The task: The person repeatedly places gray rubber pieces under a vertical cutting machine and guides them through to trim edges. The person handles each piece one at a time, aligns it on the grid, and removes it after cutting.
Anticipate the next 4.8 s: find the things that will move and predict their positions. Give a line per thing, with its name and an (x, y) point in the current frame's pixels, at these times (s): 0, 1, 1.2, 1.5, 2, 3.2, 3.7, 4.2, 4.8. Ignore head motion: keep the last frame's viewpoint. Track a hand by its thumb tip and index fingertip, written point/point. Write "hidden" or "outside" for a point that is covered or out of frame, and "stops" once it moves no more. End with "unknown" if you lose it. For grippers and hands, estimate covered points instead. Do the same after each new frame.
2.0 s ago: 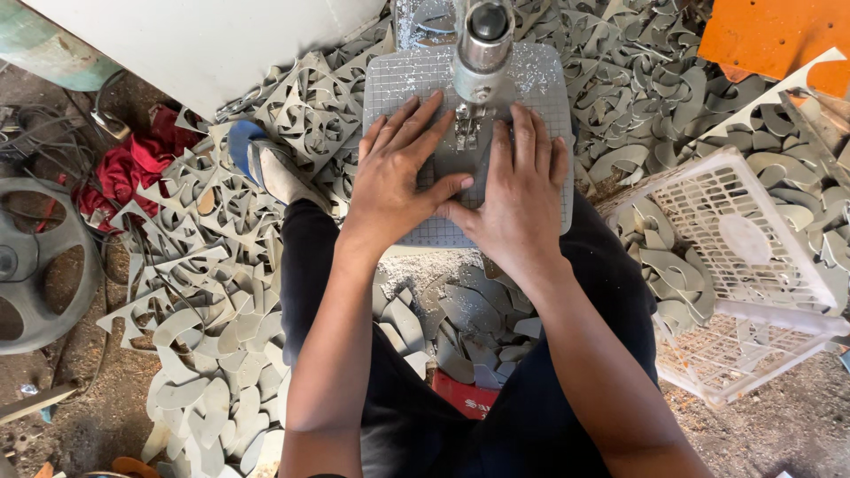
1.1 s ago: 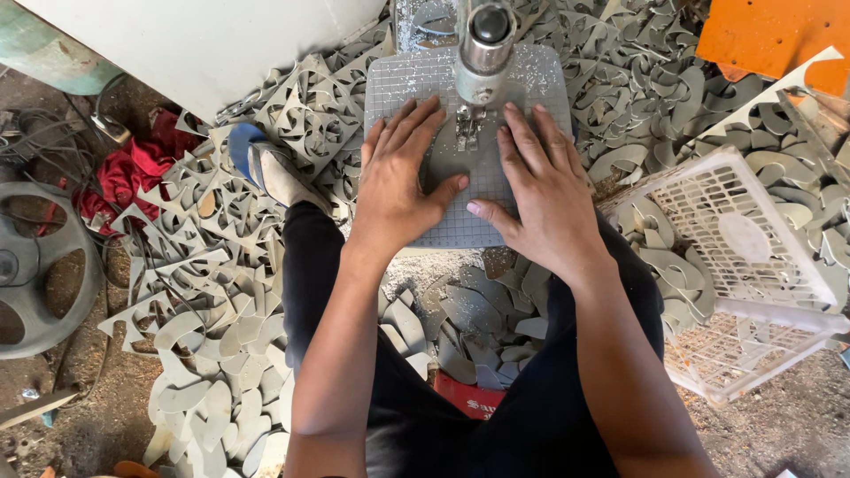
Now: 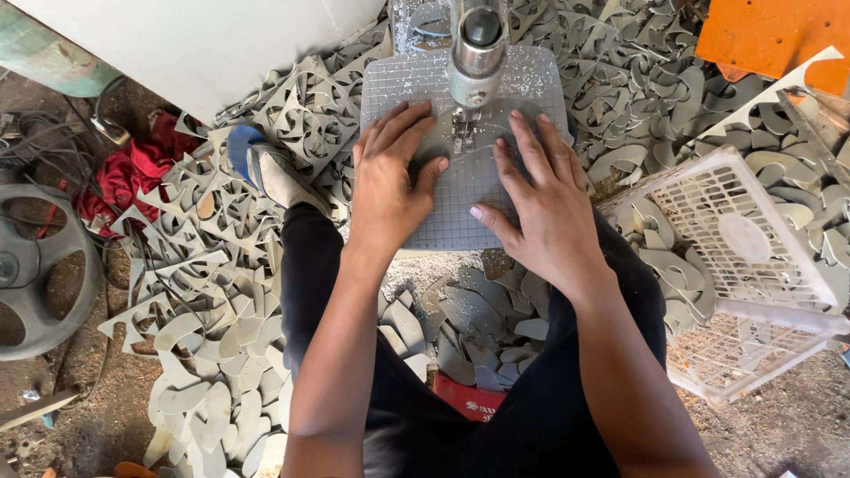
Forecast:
curved gray rubber piece: (449, 133) (443, 124) (443, 121) (441, 113) (422, 92) hidden hidden hidden hidden
left hand: (443, 167)/(433, 118) (442, 148)/(427, 107) (442, 144)/(428, 104) (439, 137)/(424, 102) (410, 124)/(388, 116) (486, 339)/(497, 305) (427, 312)/(413, 299) (452, 295)/(450, 296) (428, 192)/(433, 178)
right hand: (477, 211)/(503, 148) (480, 212)/(497, 156) (480, 210)/(495, 155) (477, 199)/(496, 143) (566, 151)/(593, 118) (797, 240)/(819, 225) (510, 172)/(530, 125) (506, 173)/(524, 126) (528, 196)/(529, 170)

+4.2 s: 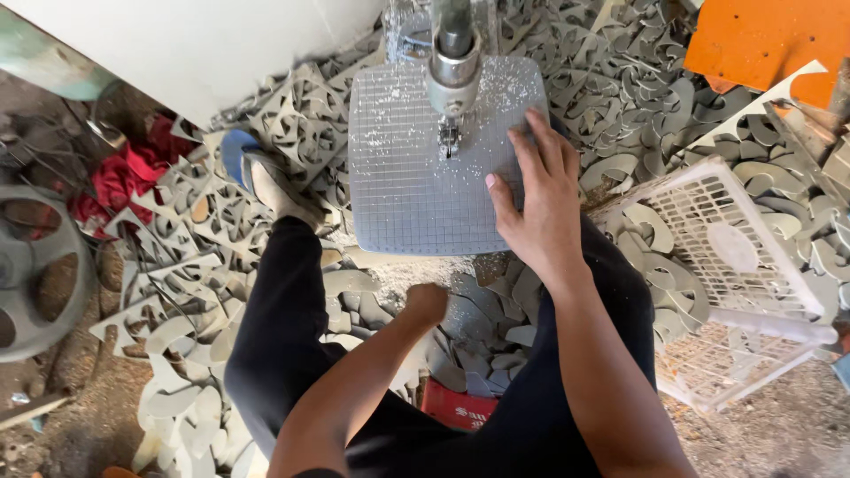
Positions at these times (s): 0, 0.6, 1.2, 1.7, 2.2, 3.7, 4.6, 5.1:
curved gray rubber piece: hidden (471, 200) (464, 200) (466, 188) (466, 188) (464, 168) (459, 164) (457, 163)
left hand: (444, 301)/(443, 301) (417, 198)/(423, 184) (411, 228)/(414, 199) (431, 222)/(415, 200) (431, 215)/(402, 179) (430, 194)/(417, 169) (422, 180)/(408, 149) (450, 187)/(404, 151)
right hand: (495, 180)/(512, 134) (515, 203)/(517, 177) (508, 214)/(516, 216) (494, 204)/(502, 175) (492, 208)/(507, 161) (493, 185)/(502, 148) (486, 188)/(505, 169) (481, 187)/(503, 169)

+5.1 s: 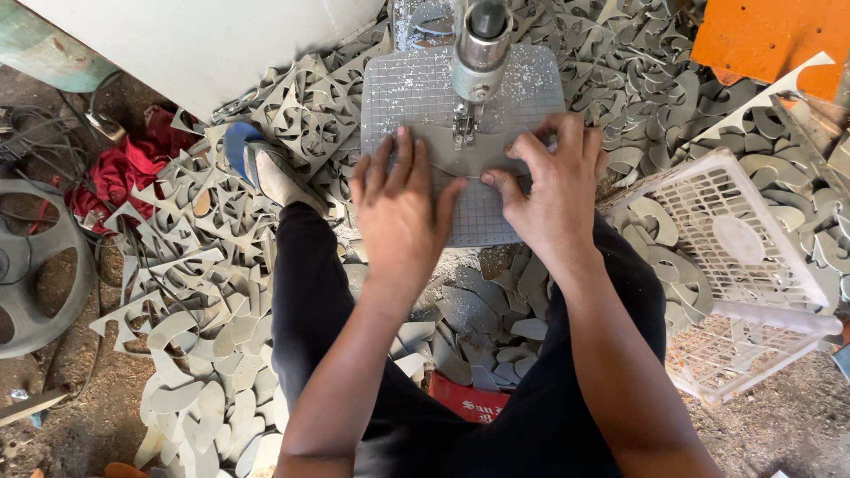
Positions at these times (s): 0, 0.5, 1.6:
left hand: (461, 179)/(414, 142) (483, 176)/(413, 122) (481, 179)/(428, 98)
right hand: (491, 179)/(514, 161) (499, 186)/(511, 156) (496, 200)/(526, 158)

